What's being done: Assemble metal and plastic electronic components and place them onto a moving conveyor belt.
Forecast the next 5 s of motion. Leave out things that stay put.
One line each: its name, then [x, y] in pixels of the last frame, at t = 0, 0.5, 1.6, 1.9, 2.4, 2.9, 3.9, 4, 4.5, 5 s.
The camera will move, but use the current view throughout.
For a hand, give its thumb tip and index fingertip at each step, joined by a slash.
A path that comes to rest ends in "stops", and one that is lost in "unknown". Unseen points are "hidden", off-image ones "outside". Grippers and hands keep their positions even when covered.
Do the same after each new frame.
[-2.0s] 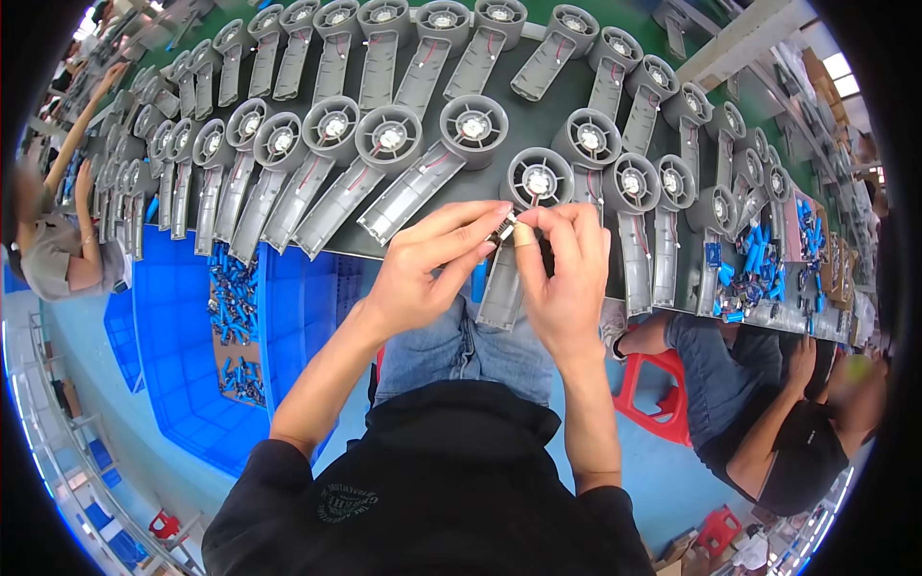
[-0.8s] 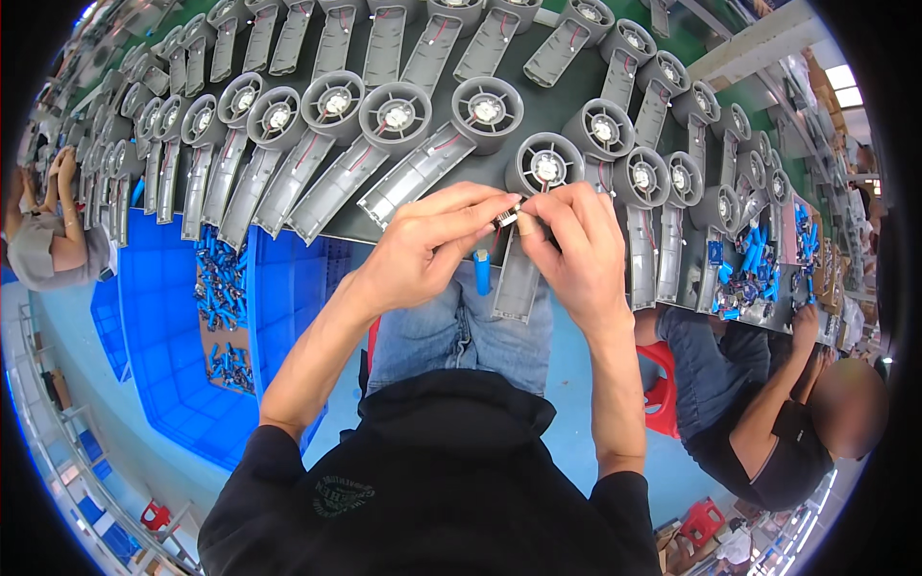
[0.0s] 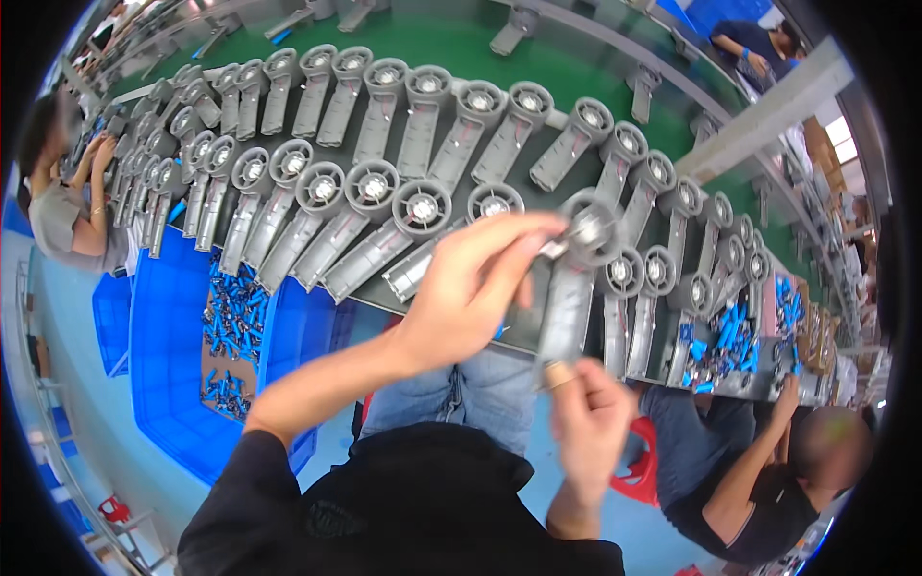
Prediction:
gray plastic fan housing: [576, 281] [575, 55] [547, 42] [547, 42] [547, 42] [547, 42] hidden hidden hidden hidden
blue battery with circuit board: [526, 288] [530, 55] [504, 43] [504, 43] [504, 43] [504, 43] hidden hidden hidden hidden
gray plastic fan housing: [514, 29] [514, 29] [465, 140] [522, 314] [528, 303] stops
blue battery with circuit board: hidden hidden hidden [726, 330] [772, 317] [713, 304] [458, 336] [463, 335] [465, 324] [470, 317]
left hand: [532, 245]/[561, 233] [548, 28]/[546, 37] [463, 125]/[488, 35] [529, 304]/[536, 245] [538, 299]/[548, 241] [609, 335]/[627, 293] [451, 281]/[466, 278] [481, 301]/[490, 293] [497, 325]/[499, 316] [491, 322]/[495, 308]
right hand: [553, 365]/[551, 386] [568, 69]/[577, 89] [731, 319]/[738, 317] [716, 327]/[727, 320] [783, 326]/[782, 317] [753, 321]/[738, 285] [530, 337]/[531, 316] [520, 334]/[524, 316] [515, 329]/[517, 316] [509, 324]/[513, 311]

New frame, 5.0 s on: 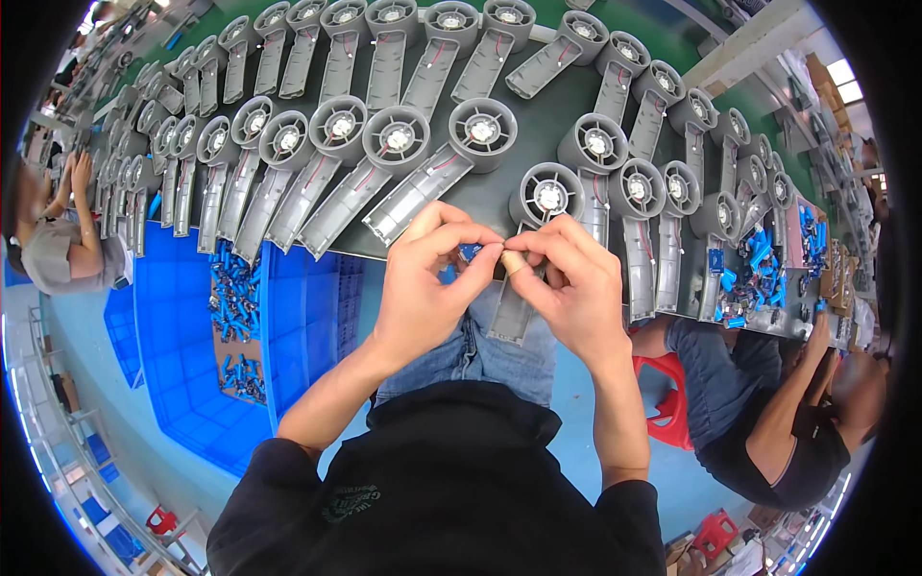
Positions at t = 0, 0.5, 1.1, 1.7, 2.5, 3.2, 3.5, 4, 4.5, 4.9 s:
gray plastic fan housing: [533, 233] [532, 236] [533, 236] [532, 236] [529, 232] [529, 229] [633, 127] outside outside outside
blue battery with circuit board: [468, 255] [487, 254] [497, 244] [491, 261] [488, 262] [480, 259] [575, 43] outside outside outside
left hand: [493, 258]/[496, 241] [483, 247]/[503, 212] [491, 255]/[505, 215] [484, 261]/[507, 222] [479, 252]/[506, 214] [476, 235]/[505, 212] [574, 59]/[600, 69] outside outside outside
right hand: [514, 258]/[516, 242] [517, 246]/[524, 241] [520, 240]/[527, 234] [521, 242]/[530, 233] [524, 236]/[530, 226] [533, 308]/[547, 311] [622, 251]/[613, 268] [579, 7]/[589, 29] [602, 16]/[623, 31] [753, 136]/[752, 153]

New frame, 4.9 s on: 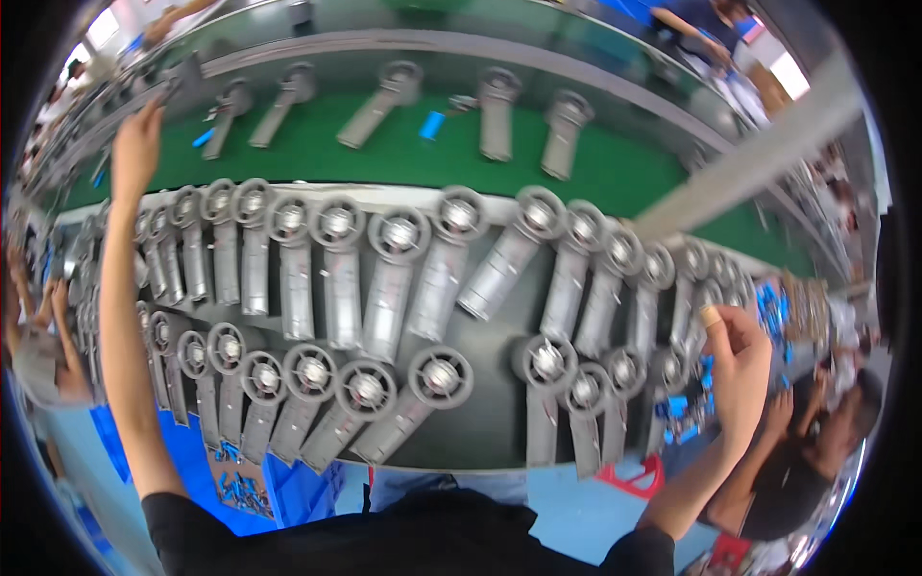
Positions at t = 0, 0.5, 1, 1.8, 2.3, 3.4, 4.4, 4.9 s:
gray plastic fan housing: [176, 84] [460, 426] [486, 409] [499, 426] stops
blue battery with circuit board: hidden [714, 353] [739, 376] [754, 360] [629, 454] [445, 463] [462, 419] [470, 421]
left hand: [156, 111]/[155, 96] [436, 483]/[450, 467] [483, 467]/[480, 443] [466, 466]/[469, 454] [551, 488]/[561, 456] [449, 456]/[463, 438] [464, 433]/[469, 416] [456, 440]/[474, 413]
right hand: [709, 311]/[706, 319] [711, 359]/[720, 351] [747, 366]/[750, 357] [773, 371]/[779, 360] [667, 461]/[680, 436] [507, 433]/[509, 423] [489, 427]/[490, 416] [492, 425]/[493, 418]

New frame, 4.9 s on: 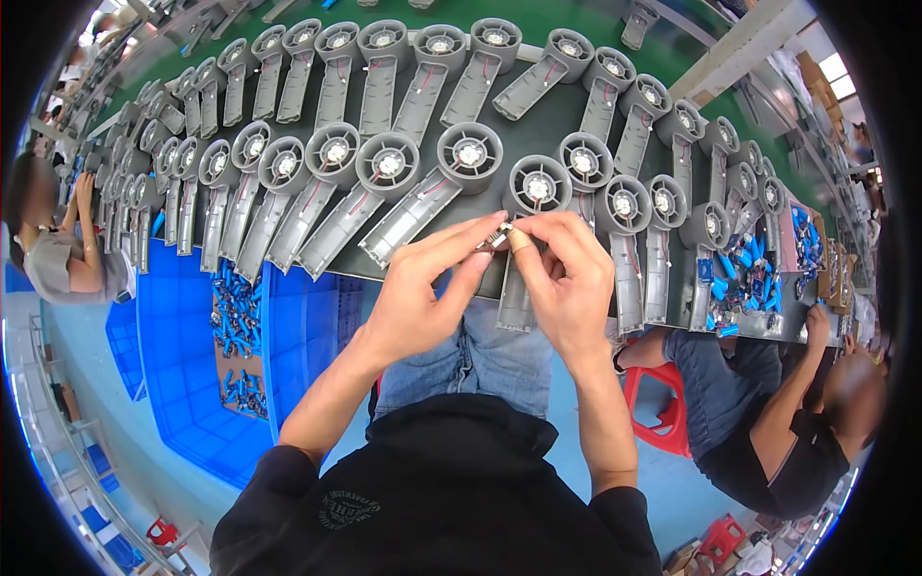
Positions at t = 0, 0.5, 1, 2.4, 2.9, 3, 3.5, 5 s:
gray plastic fan housing: [529, 230] [517, 223] [519, 229] [518, 230] outside outside outside outside
blue battery with circuit board: [494, 239] [476, 270] [480, 275] [478, 275] outside outside outside outside
left hand: [477, 255]/[500, 216] [478, 258]/[493, 214] [479, 265]/[497, 227] [474, 251]/[496, 226] outside outside [241, 19]/[229, 13] unknown
right hand: [520, 238]/[521, 226] [513, 241]/[519, 227] [514, 243]/[516, 231] [537, 311]/[547, 314] [549, 16]/[567, 49] outside/[541, 22] outside/[515, 9] unknown

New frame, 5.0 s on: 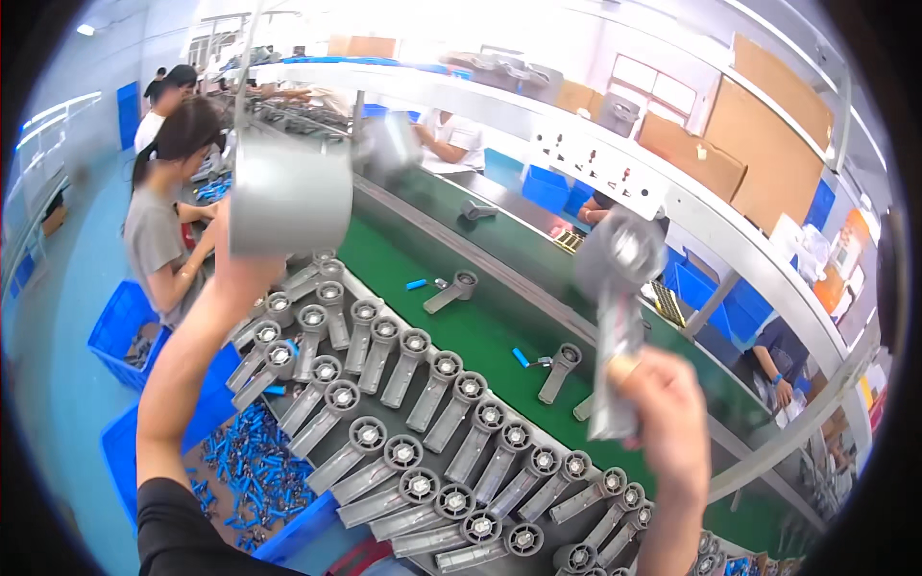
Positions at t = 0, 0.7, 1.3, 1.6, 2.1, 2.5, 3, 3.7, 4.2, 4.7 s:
gray plastic fan housing: [285, 202] [458, 21] [415, 80] [350, 196] [511, 566] outside stops
gray plastic fan housing: [619, 310] [801, 191] [770, 212] hidden hidden hidden hidden hidden hidden hidden
blue battery with circuit board: hidden hidden hidden hidden hidden hidden outside outside [487, 574] [476, 571]
left hand: [295, 200]/[305, 177] [431, 45]/[430, 26] [368, 10]/[359, 11] [343, 268]/[354, 264] outside/[482, 551] outside/[509, 565] outside/[506, 571] outside outside outside
right hand: [612, 353]/[599, 382] [813, 202]/[786, 207] [784, 199]/[777, 223] [811, 307]/[807, 312] outside outside outside outside outside outside

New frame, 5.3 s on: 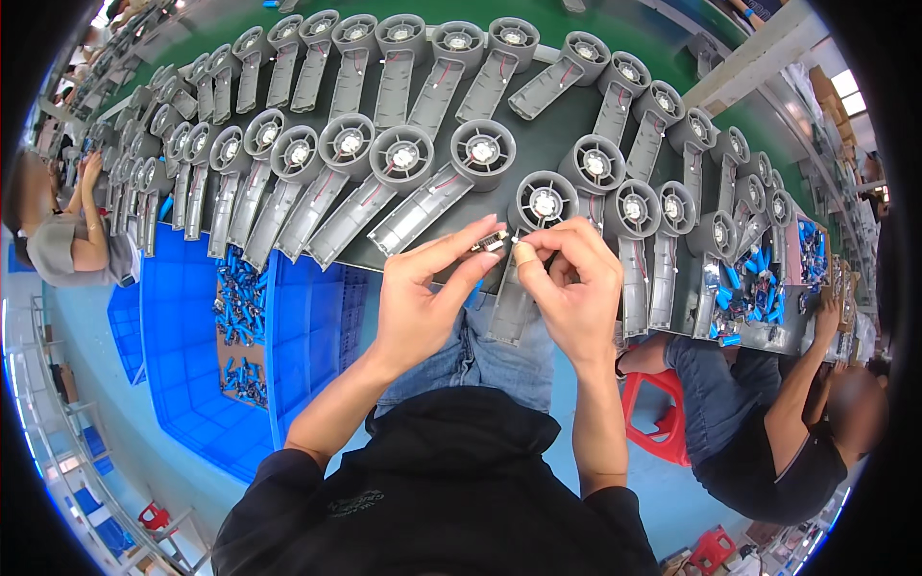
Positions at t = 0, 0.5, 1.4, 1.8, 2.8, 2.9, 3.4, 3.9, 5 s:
gray plastic fan housing: [529, 242] [527, 242] [522, 245] [525, 233] outside outside outside stops
blue battery with circuit board: [490, 248] [492, 276] [486, 280] [488, 270] outside outside stops
gray plastic fan housing: hidden hidden hidden hidden outside outside outside [490, 196] [551, 224]
left hand: [479, 263]/[491, 218] [478, 269]/[506, 233] [474, 256]/[504, 233] [477, 247]/[503, 222] outside outside outside [415, 301]/[429, 254] [496, 306]/[500, 256]
right hand: [524, 253]/[528, 245] [524, 251]/[528, 243] [521, 249]/[526, 240] [522, 238]/[532, 232] outside/[425, 3] outside/[427, 7] [542, 56]/[561, 53] [741, 313]/[732, 317] [799, 300]/[797, 285]

